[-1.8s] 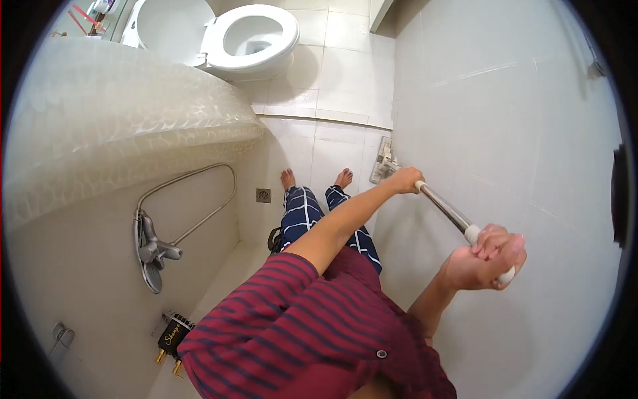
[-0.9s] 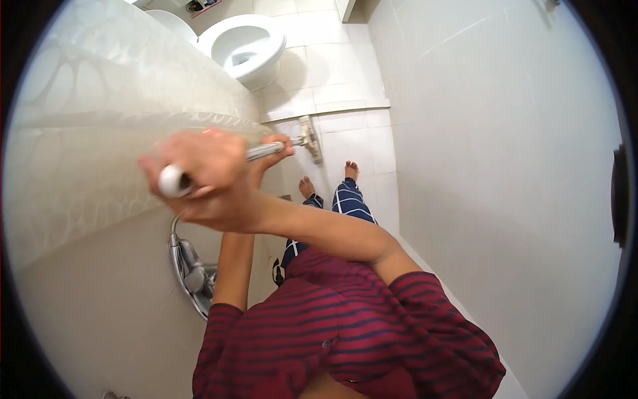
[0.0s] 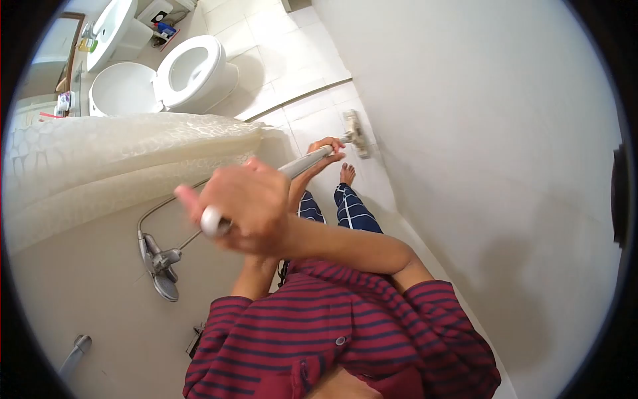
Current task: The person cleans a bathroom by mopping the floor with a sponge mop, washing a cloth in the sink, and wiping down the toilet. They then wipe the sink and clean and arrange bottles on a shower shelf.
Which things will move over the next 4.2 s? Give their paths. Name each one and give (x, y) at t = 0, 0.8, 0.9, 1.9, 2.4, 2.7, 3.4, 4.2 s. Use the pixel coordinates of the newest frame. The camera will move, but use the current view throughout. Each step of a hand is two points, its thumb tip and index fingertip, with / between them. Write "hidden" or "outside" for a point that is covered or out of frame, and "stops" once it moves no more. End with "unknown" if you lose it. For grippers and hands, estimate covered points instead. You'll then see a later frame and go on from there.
sponge mop with metal handle: (319, 155) (250, 228) (227, 238) (381, 209) (390, 222) (356, 236) (274, 307) (254, 294)
left hand: (344, 156)/(335, 153) (283, 201)/(277, 201) (258, 211)/(253, 212) (370, 190)/(370, 183) (367, 206)/(371, 207) (338, 211)/(341, 214) (270, 272)/(272, 280) (260, 263)/(259, 263)
right hand: (191, 191)/(220, 207) (148, 287)/(164, 292) (138, 294)/(153, 298) (328, 327)/(354, 316) (372, 358)/(358, 347) (314, 338)/(301, 333) (187, 386)/(180, 375) (191, 344)/(183, 337)

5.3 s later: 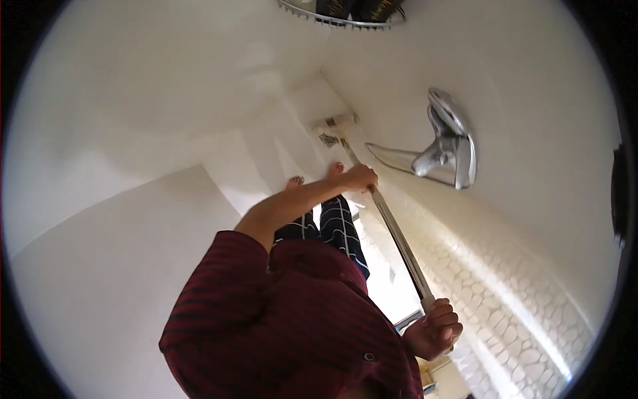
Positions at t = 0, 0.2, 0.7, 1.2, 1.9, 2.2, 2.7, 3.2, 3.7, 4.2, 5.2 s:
sponge mop with metal handle: (375, 194) (350, 161) (387, 216) (349, 214) (412, 296) (416, 289) (394, 219) (390, 177) (338, 125) (356, 164) (351, 165)
left hand: (365, 192)/(367, 190) (345, 156)/(345, 154) (377, 203)/(377, 204) (333, 189)/(335, 188) (395, 276)/(394, 275) (394, 290)/(415, 279) (424, 273)/(408, 249) (414, 124)/(382, 131) (282, 36)/(255, 49) (301, 83)/(278, 95) (294, 89)/(270, 100)
right hand: (447, 332)/(436, 334) (400, 273)/(391, 269) (439, 316)/(431, 322) (401, 307)/(397, 309) outside (418, 319)/(423, 320) (384, 197)/(380, 196) (380, 170)/(375, 169) (336, 123)/(332, 122) (356, 157)/(351, 156) (347, 154)/(343, 154)

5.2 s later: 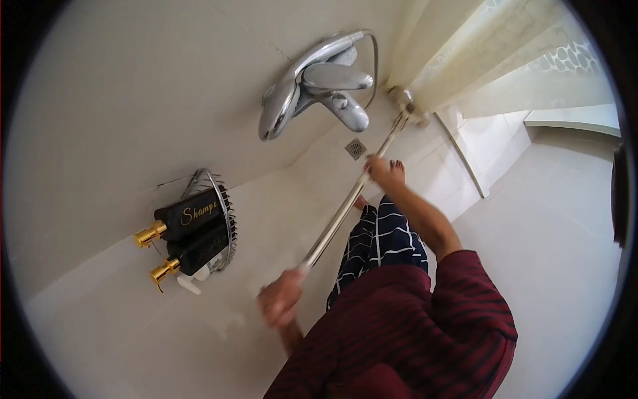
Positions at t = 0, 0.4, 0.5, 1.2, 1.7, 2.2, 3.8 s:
sponge mop with metal handle: (362, 182) (329, 208) (319, 228) (352, 237) (309, 235) (315, 282) (347, 270)
left hand: (277, 301)/(289, 305) (261, 321)/(271, 328) (253, 339)/(265, 345) (269, 328)/(272, 322) (237, 359)/(236, 356) outside outside
right hand: (360, 159)/(360, 163) (336, 182)/(337, 182) (327, 189)/(327, 192) (364, 203)/(366, 206) (314, 200)/(318, 203) (313, 249)/(313, 250) (348, 154)/(347, 150)

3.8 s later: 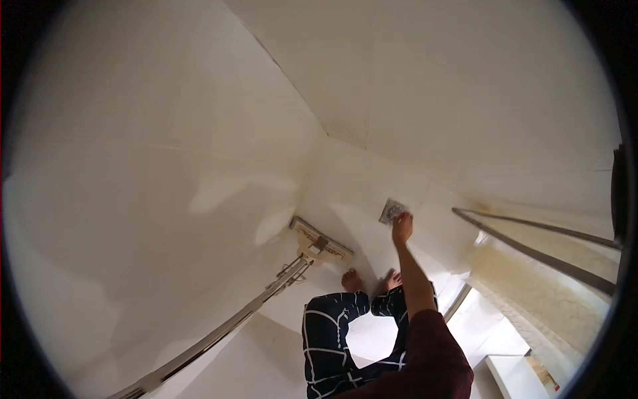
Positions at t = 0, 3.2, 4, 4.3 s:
right hand: (392, 217)/(398, 214) (405, 340)/(406, 338) unknown

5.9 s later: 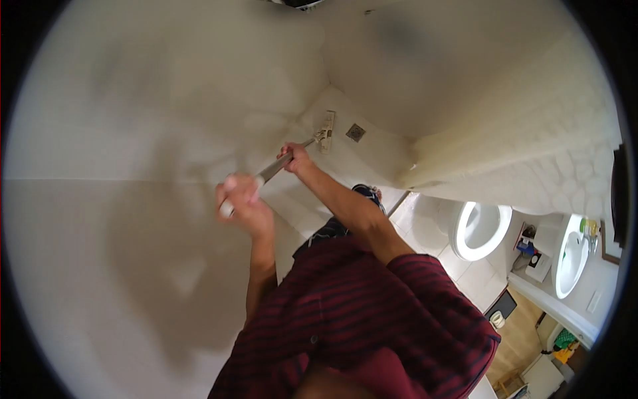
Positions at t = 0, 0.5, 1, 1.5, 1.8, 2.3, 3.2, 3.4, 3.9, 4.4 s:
sponge mop with metal handle: (282, 162) (330, 134) (359, 82) (344, 94) (323, 95) (290, 61) (262, 66) (258, 50) (338, 97) (376, 165)
left hand: (233, 185)/(244, 201) (376, 173)/(372, 173) (409, 42)/(388, 51) (261, 3)/(255, 19) (263, 21)/(250, 31) (194, 4)/(188, 17) (163, 17)/(164, 31) (171, 11)/(173, 24) (338, 105)/(327, 93) (375, 115)/(383, 110)
right hand: (287, 137)/(284, 143) (318, 129)/(324, 135) (355, 101)/(358, 108) (361, 125)/(359, 127) (328, 126)/(330, 128) (312, 86)/(310, 86) (279, 83)/(274, 82) (276, 69)/(273, 69) (337, 105)/(336, 106) (371, 140)/(371, 142)

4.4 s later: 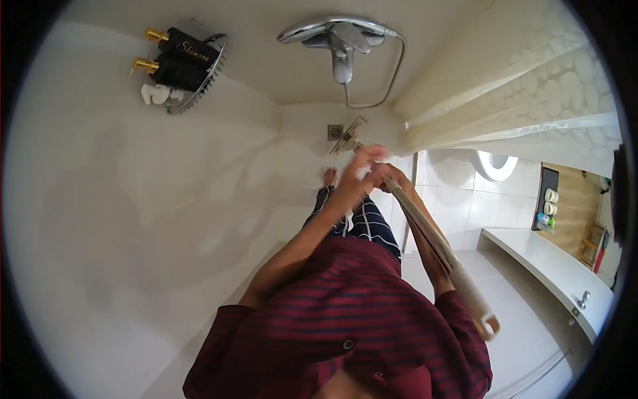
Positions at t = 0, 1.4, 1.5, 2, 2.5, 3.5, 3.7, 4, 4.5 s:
sponge mop with metal handle: (394, 188) (331, 194) (330, 192) (326, 186) (326, 182) (362, 209) (340, 195) (331, 186) (341, 198)
left hand: (383, 178)/(381, 158) (306, 124)/(299, 136) (304, 125)/(298, 137) (306, 129)/(297, 141) (311, 132)/(301, 142) (310, 124)/(309, 135) (309, 123)/(301, 132) (316, 122)/(300, 129) (313, 131)/(306, 137)
right hand: (373, 166)/(375, 168) (331, 154)/(334, 155) (332, 153)/(334, 154) (330, 154)/(333, 156) (331, 152)/(332, 155) (358, 156)/(356, 159) (345, 154)/(346, 159) (335, 154)/(333, 157) (343, 167)/(344, 171)

